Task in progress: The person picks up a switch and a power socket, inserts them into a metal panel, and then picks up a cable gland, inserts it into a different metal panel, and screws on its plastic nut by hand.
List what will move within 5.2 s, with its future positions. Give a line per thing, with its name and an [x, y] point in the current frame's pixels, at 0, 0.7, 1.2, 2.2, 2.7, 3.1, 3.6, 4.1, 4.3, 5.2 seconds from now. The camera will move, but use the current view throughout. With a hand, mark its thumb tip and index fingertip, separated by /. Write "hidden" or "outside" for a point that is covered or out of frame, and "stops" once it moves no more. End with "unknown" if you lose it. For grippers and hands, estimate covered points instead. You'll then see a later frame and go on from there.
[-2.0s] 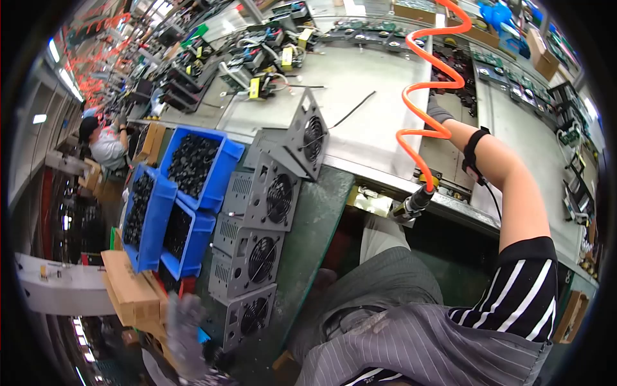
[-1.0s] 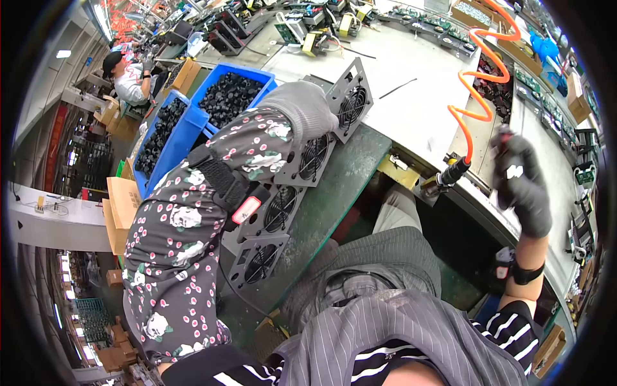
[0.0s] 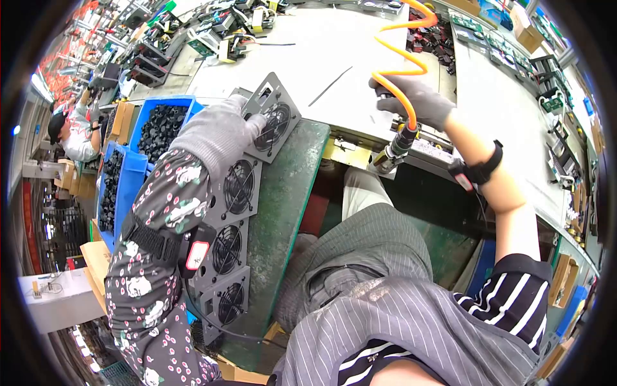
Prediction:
grey metal panel with fan: [237, 186] [237, 186] [237, 186] [237, 186] [237, 186] [237, 186] [224, 190] [230, 206] [225, 213] [231, 213]
red rocker switch: [383, 90] [347, 53] [290, 96] [274, 90] [260, 87] stops
red rocker switch: hidden [369, 82] [369, 82] [369, 82] [369, 82] [338, 115] [262, 205] [267, 209] [229, 203] [217, 191]
left hand: [268, 122]/[238, 108] [264, 116]/[240, 111] [256, 124]/[241, 110] [279, 105]/[247, 119] [273, 94]/[243, 110] [210, 83]/[191, 98] [232, 207]/[218, 180] [228, 218]/[214, 204] [220, 216]/[202, 201] [230, 195]/[201, 212]
right hand: [382, 105]/[373, 84] [339, 68]/[333, 47] [304, 101]/[281, 91] [285, 98]/[282, 72] [345, 70]/[337, 57] [371, 70]/[364, 61] [281, 194]/[263, 168] [280, 204]/[264, 189] [248, 200]/[232, 192] [228, 186]/[218, 169]

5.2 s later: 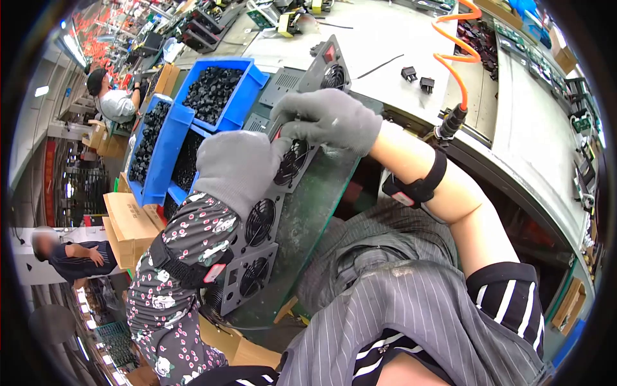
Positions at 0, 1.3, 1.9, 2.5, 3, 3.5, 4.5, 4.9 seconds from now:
grey metal panel with fan: [289, 156] [238, 185] stops
grey metal panel with fan: [258, 222] [258, 222] [258, 222] [241, 232] [230, 221] [235, 221] [215, 236] [215, 236]
red rocker switch: [409, 73] hidden [242, 218] [235, 227] [228, 214] hidden hidden [226, 222]
red rocker switch: [427, 84] hidden hidden hidden hidden hidden [205, 290] [214, 290]
left hand: [289, 143]/[253, 157] [294, 175]/[327, 167] [198, 241]/[218, 228] [241, 239]/[222, 235] [245, 219]/[220, 224] [219, 219]/[197, 203] [199, 289]/[191, 262] [198, 297]/[191, 283]
right hand: [290, 132]/[280, 116] [448, 107]/[448, 73] [266, 233]/[266, 207] [248, 229]/[236, 213] [244, 211]/[227, 193] [240, 207]/[229, 191] [211, 289]/[200, 277] [229, 289]/[207, 294]

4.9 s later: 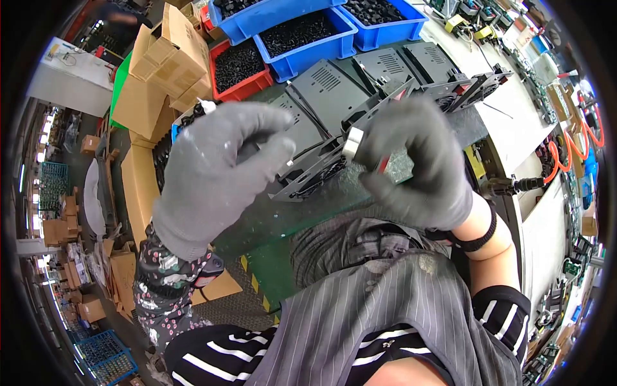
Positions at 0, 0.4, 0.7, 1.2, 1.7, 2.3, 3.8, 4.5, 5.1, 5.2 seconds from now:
grey metal panel with fan: [345, 106] [345, 106] [345, 106] [345, 106] [343, 106] [351, 121] stops
red rocker switch: [368, 152] [329, 172] [332, 167] [337, 159] [307, 174] stops
left hand: [284, 151]/[281, 126] [322, 197]/[300, 172] [334, 196]/[301, 172] [337, 175]/[302, 176] [293, 189]/[264, 195] [319, 198]/[283, 157] outside [253, 4]/outside [309, 59]/[318, 53] [322, 97]/[329, 89]
right hand: [376, 168]/[373, 149] [355, 196]/[341, 184] [353, 190]/[340, 179] [350, 154]/[341, 125] [380, 127]/[374, 101] [445, 127]/[437, 67] [479, 83]/[486, 92] [475, 79]/[482, 89] [472, 84]/[481, 86] [472, 87]/[479, 86]

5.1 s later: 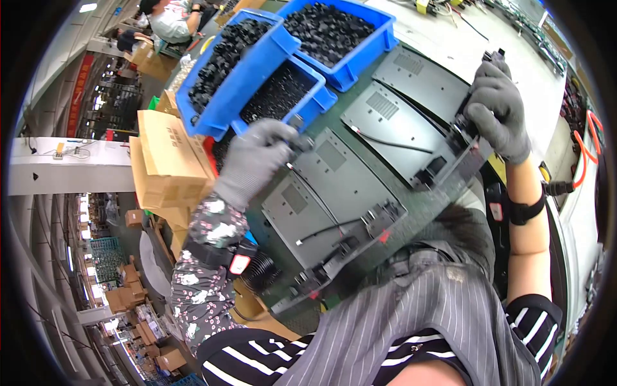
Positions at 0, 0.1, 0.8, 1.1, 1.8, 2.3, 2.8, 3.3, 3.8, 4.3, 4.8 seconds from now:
black cable gland: [301, 145] [297, 146] [272, 154] [288, 153] [334, 150] [382, 148] [386, 149] [397, 129] [519, 141] [513, 151] [502, 95]
black cable gland: hidden [333, 177] [327, 155] [330, 153] [335, 151] [345, 161] [317, 138] [425, 147] [512, 163] hidden hidden
black plastic nut: hidden hidden hidden hidden hidden hidden hidden hidden hidden [244, 210] [472, 65]
left hand: [284, 148]/[291, 137] [315, 176]/[320, 163] [284, 166]/[291, 127] [322, 153]/[324, 116] [333, 150]/[331, 137] [320, 164]/[328, 139] [331, 142]/[329, 124] [209, 222]/[211, 206] [226, 232]/[224, 230] [224, 216]/[240, 204] [469, 66]/[466, 66]
right hand: [468, 117]/[480, 111] [469, 119]/[478, 111] [467, 110]/[467, 102] [382, 181]/[362, 141] [379, 184]/[376, 167] [370, 167]/[359, 141] [368, 168]/[358, 130] [415, 177]/[406, 108] [527, 159]/[524, 121] [511, 165]/[514, 133] [501, 105]/[502, 89]

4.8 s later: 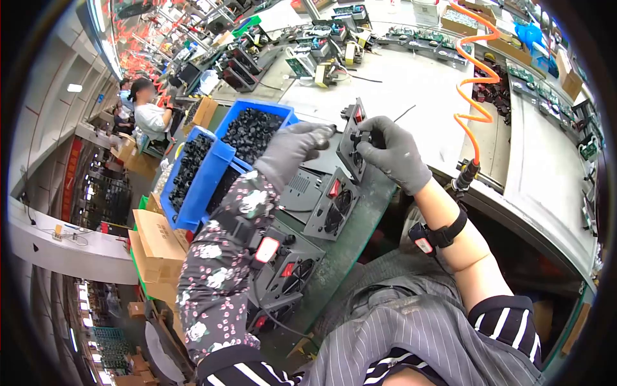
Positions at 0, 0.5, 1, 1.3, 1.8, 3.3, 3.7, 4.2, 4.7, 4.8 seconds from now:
grey metal panel with fan: [351, 145] [348, 150] [356, 150] [358, 150] [363, 143] [357, 145] [352, 146] [347, 145] stops
left hand: [325, 134]/[330, 132] [345, 138]/[349, 136] [348, 133]/[351, 129] [346, 134]/[352, 129] [333, 117]/[347, 125] [343, 132]/[350, 130] stops
right hand: [363, 147]/[363, 132] [353, 138]/[362, 132] [358, 137]/[363, 134] [355, 136]/[365, 128] [355, 132]/[361, 140] [358, 130]/[363, 141] [355, 135]/[367, 137] [355, 142]/[370, 135] [347, 132]/[354, 143] [349, 131]/[355, 142]

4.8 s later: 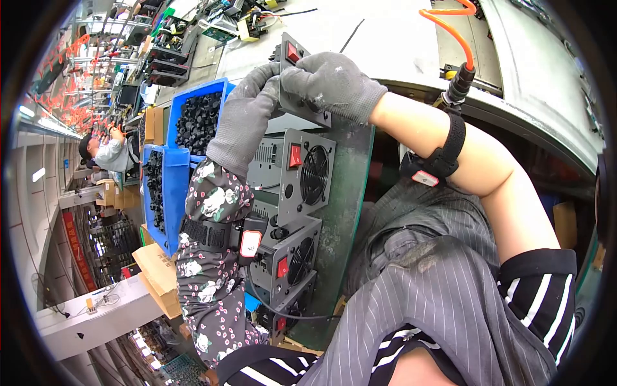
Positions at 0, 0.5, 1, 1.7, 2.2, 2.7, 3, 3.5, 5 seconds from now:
left hand: [279, 79]/[286, 72] [288, 86]/[287, 73] [285, 84]/[287, 71] [242, 109]/[227, 74] [304, 325]/[282, 303] [297, 302]/[284, 289] [266, 257]/[253, 246] [232, 290]/[233, 265] [228, 247]/[234, 232]
right hand: [283, 78]/[300, 87] [302, 90]/[306, 71] [297, 87]/[304, 74] [288, 87]/[303, 77] [292, 174]/[286, 164] [250, 234]/[247, 219] [252, 234]/[249, 223] [243, 295]/[217, 289] [342, 172]/[332, 147]

